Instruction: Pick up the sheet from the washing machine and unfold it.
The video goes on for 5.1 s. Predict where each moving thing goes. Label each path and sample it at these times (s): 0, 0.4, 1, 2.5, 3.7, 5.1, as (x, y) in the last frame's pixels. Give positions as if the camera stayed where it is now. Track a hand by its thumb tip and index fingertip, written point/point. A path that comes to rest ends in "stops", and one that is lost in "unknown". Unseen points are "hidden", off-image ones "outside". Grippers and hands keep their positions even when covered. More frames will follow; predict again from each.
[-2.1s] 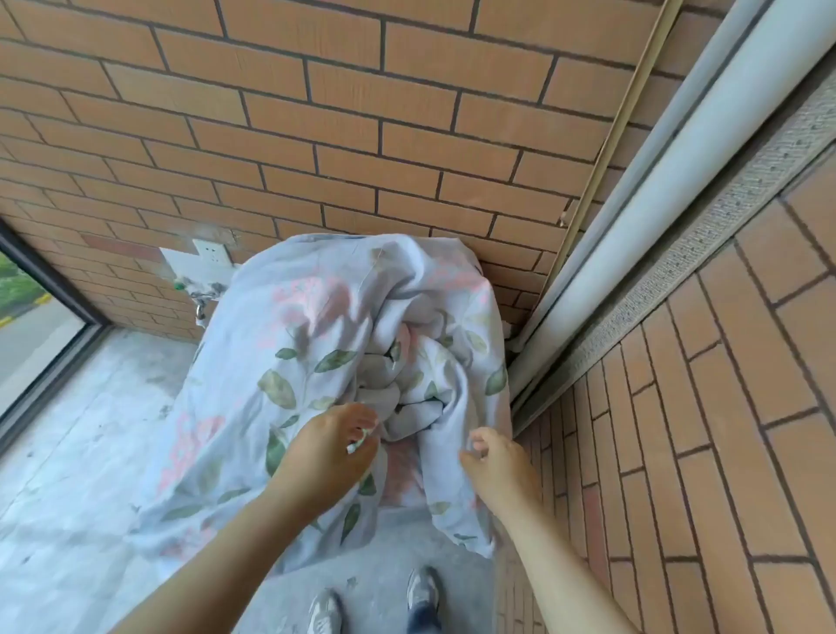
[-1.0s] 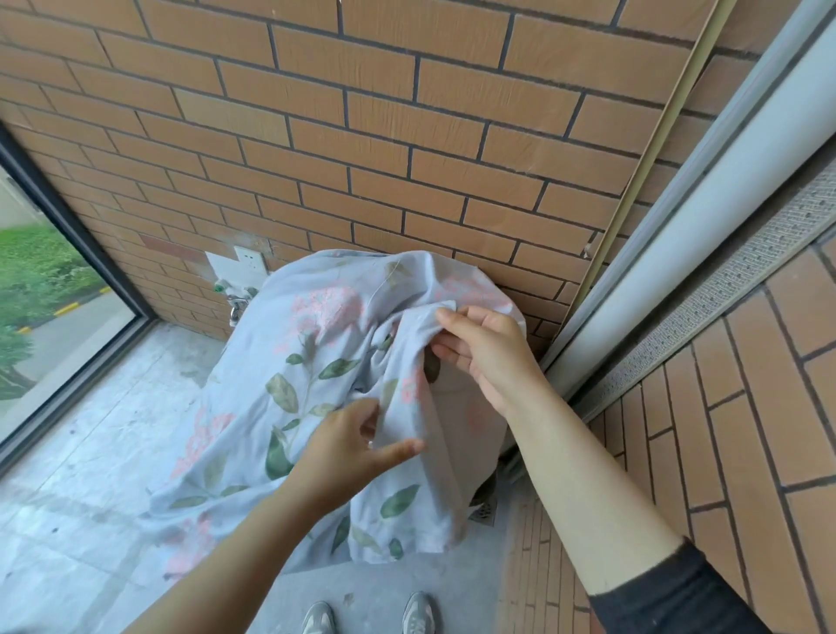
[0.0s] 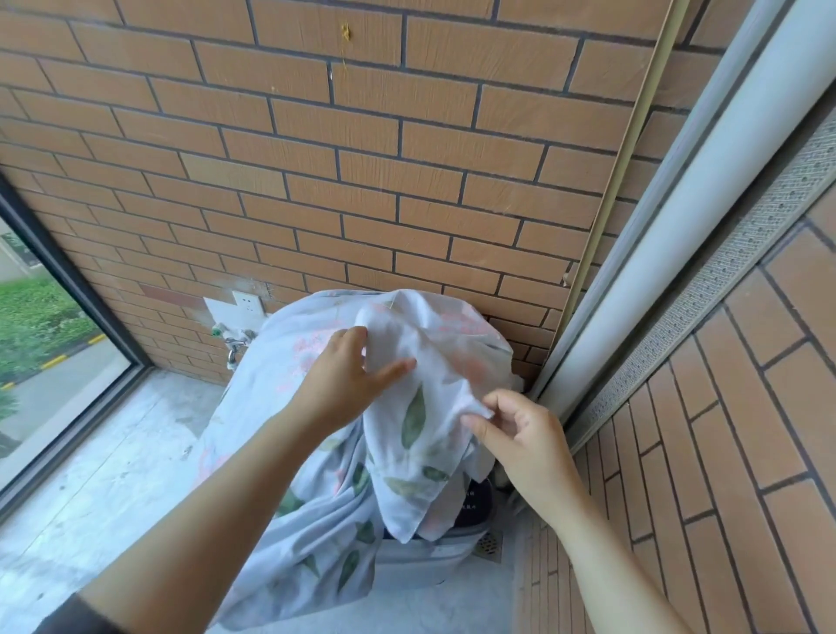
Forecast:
pale blue floral sheet: (372, 444) (316, 439) (308, 463) hidden outside hidden
left hand: (408, 360)/(375, 354) (425, 450)/(387, 411) (318, 333)/(310, 364) unknown
right hand: (462, 417)/(469, 430) (418, 346)/(436, 362) (427, 341)/(439, 353) unknown

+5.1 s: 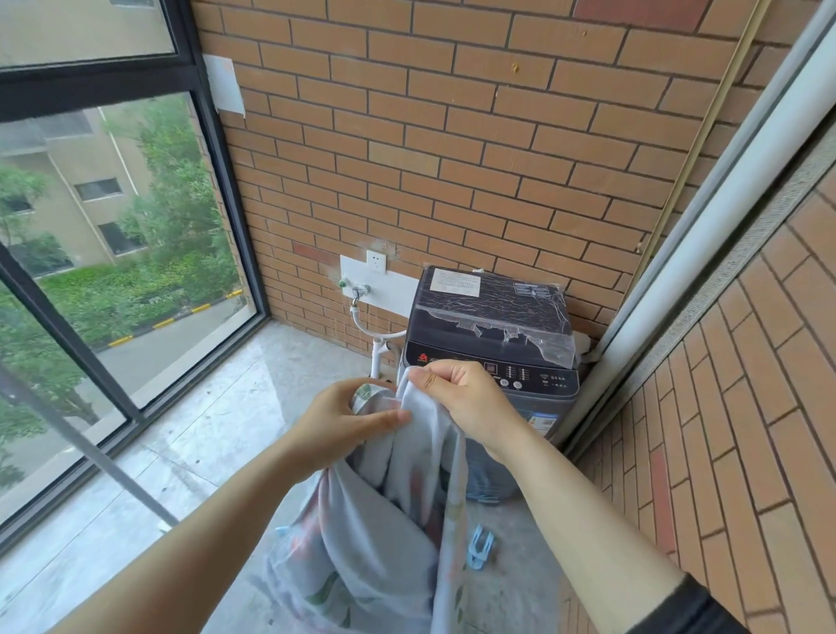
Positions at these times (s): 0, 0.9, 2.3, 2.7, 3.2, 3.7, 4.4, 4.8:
pale blue floral sheet: (385, 523) (354, 483) (364, 493) (370, 508) (377, 527) (372, 508) (429, 339) (498, 228)
left hand: (412, 414)/(403, 397) (307, 343)/(292, 359) (312, 337)/(316, 355) (338, 393)/(321, 369) (402, 433)/(364, 448) (366, 384)/(340, 414) (366, 169)/(329, 203) outside/(393, 26)
right hand: (407, 363)/(427, 397) (458, 390)/(463, 415) (470, 417)/(501, 446) (452, 381)/(457, 408) (414, 378)/(454, 411) (481, 425)/(481, 445) (651, 143)/(635, 191) outside

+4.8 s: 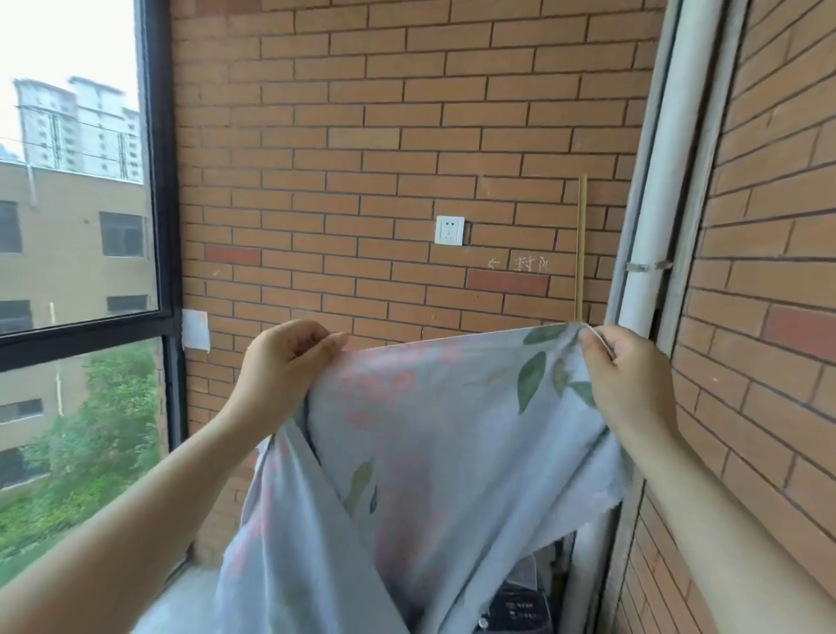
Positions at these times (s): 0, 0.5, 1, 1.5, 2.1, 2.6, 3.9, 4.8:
pale blue floral sheet: (411, 484) (419, 522) (394, 594) (411, 614) (409, 566) (407, 629) outside outside
left hand: (344, 335)/(332, 359) (388, 397)/(380, 414) (413, 462)/(401, 476) (402, 549)/(395, 553) (354, 397)/(336, 422) (414, 477)/(402, 497) (387, 540)/(356, 578) (396, 602)/(385, 619)
right hand: (590, 329)/(604, 369) (484, 415)/(481, 381) (391, 495)/(389, 488) (440, 451)/(453, 482) (557, 437)/(573, 470) (448, 504)/(443, 443) (564, 534)/(570, 503) (440, 583)/(442, 610)

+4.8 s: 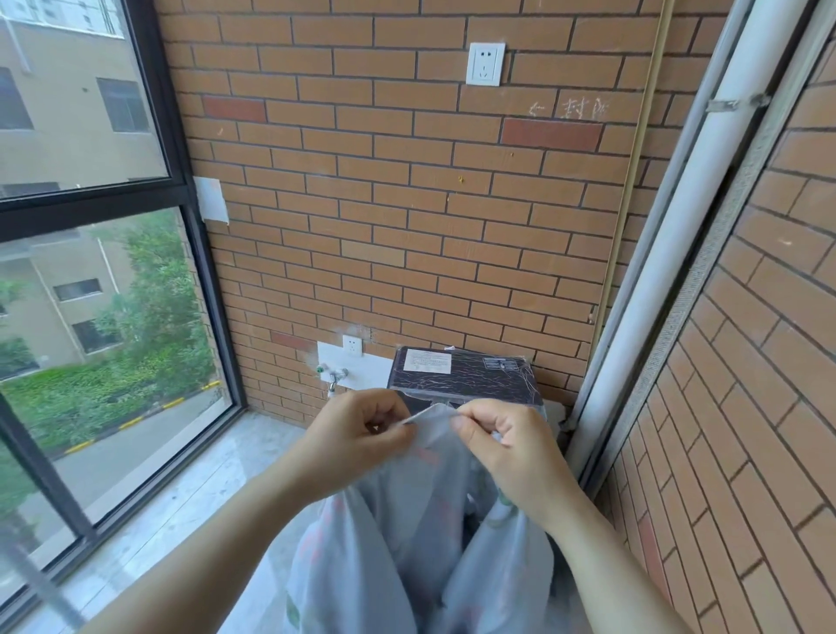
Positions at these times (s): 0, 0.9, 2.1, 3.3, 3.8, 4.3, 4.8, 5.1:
pale blue floral sheet: (425, 536) (418, 471) (432, 438) (421, 420) (368, 311) (328, 287) (369, 265) (425, 201)
left hand: (411, 430)/(401, 442) (342, 317)/(362, 318) (355, 293)/(342, 331) (347, 334)/(341, 351) (301, 49)/(295, 58) outside (260, 80)/(206, 61) outside
right hand: (454, 416)/(456, 439) (526, 372)/(536, 395) (564, 283)/(573, 317) (503, 258)/(503, 289) (517, 125)/(552, 185) (397, 234)/(404, 224) (579, 60)/(579, 114) outside/(599, 11)

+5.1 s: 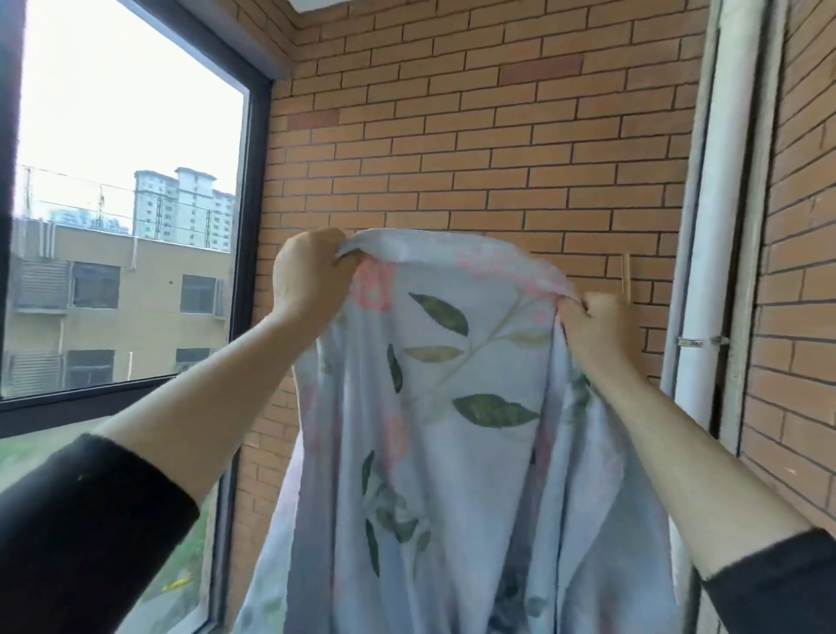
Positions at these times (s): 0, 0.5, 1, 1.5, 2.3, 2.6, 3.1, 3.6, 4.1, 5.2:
pale blue floral sheet: (457, 444) (432, 509) (429, 468) (443, 522) (457, 574) (467, 544) (464, 571) outside outside outside
left hand: (357, 256)/(344, 274) (348, 391)/(333, 403) (356, 312)/(340, 327) (456, 377)/(452, 380) (378, 453)/(358, 469) (389, 371)/(351, 393) (397, 407)/(372, 422) (473, 515)/(474, 517) (406, 613)/(357, 618) (459, 523)/(459, 523)
right hand: (554, 303)/(566, 335) (531, 407)/(544, 436) (545, 348)/(570, 384) (460, 427)/(450, 403) (574, 426)/(607, 454) (597, 411)/(619, 443) (585, 445)/(603, 477) (479, 546)/(482, 582) (576, 471)/(603, 516) (490, 561)/(483, 515)

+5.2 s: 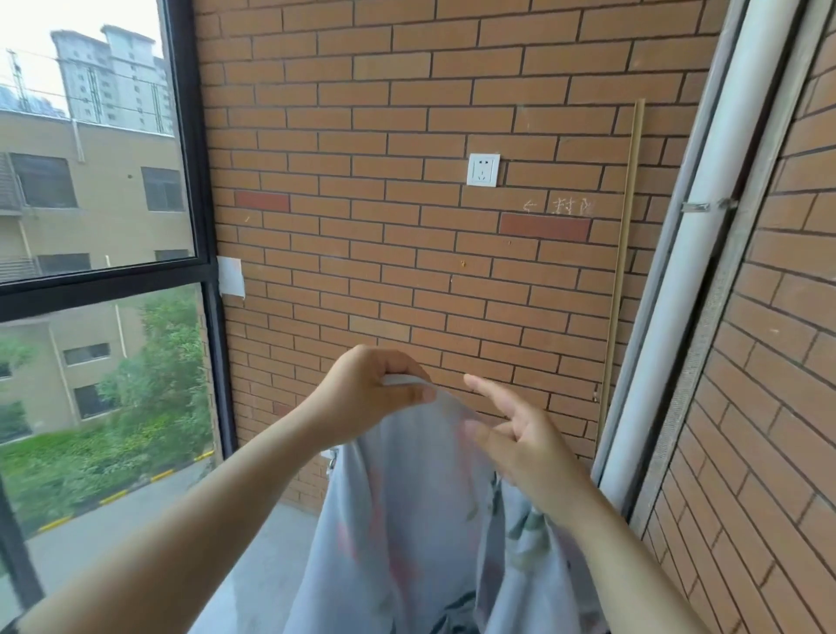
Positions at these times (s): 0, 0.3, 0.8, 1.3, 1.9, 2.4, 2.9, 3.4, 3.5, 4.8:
pale blue floral sheet: (431, 529) (429, 558) (448, 576) (403, 546) (419, 599) (421, 633) (440, 603) (428, 592) stops
left hand: (431, 388)/(431, 388) (434, 436)/(418, 438) (378, 535)/(332, 539) (356, 396)/(305, 399) (410, 467)/(408, 476) (415, 534)/(369, 544) (323, 494)/(308, 514) (297, 483)/(291, 497) (291, 470)/(301, 475) (322, 461)/(313, 481)
right hand: (464, 421)/(458, 380) (459, 435)/(485, 478) (530, 399)/(557, 441) (550, 390)/(577, 436) (494, 485)/(499, 436) (496, 488)/(511, 528) (564, 444)/(562, 474) (582, 440)/(590, 480) (587, 435)/(601, 479) (527, 464)/(549, 511)

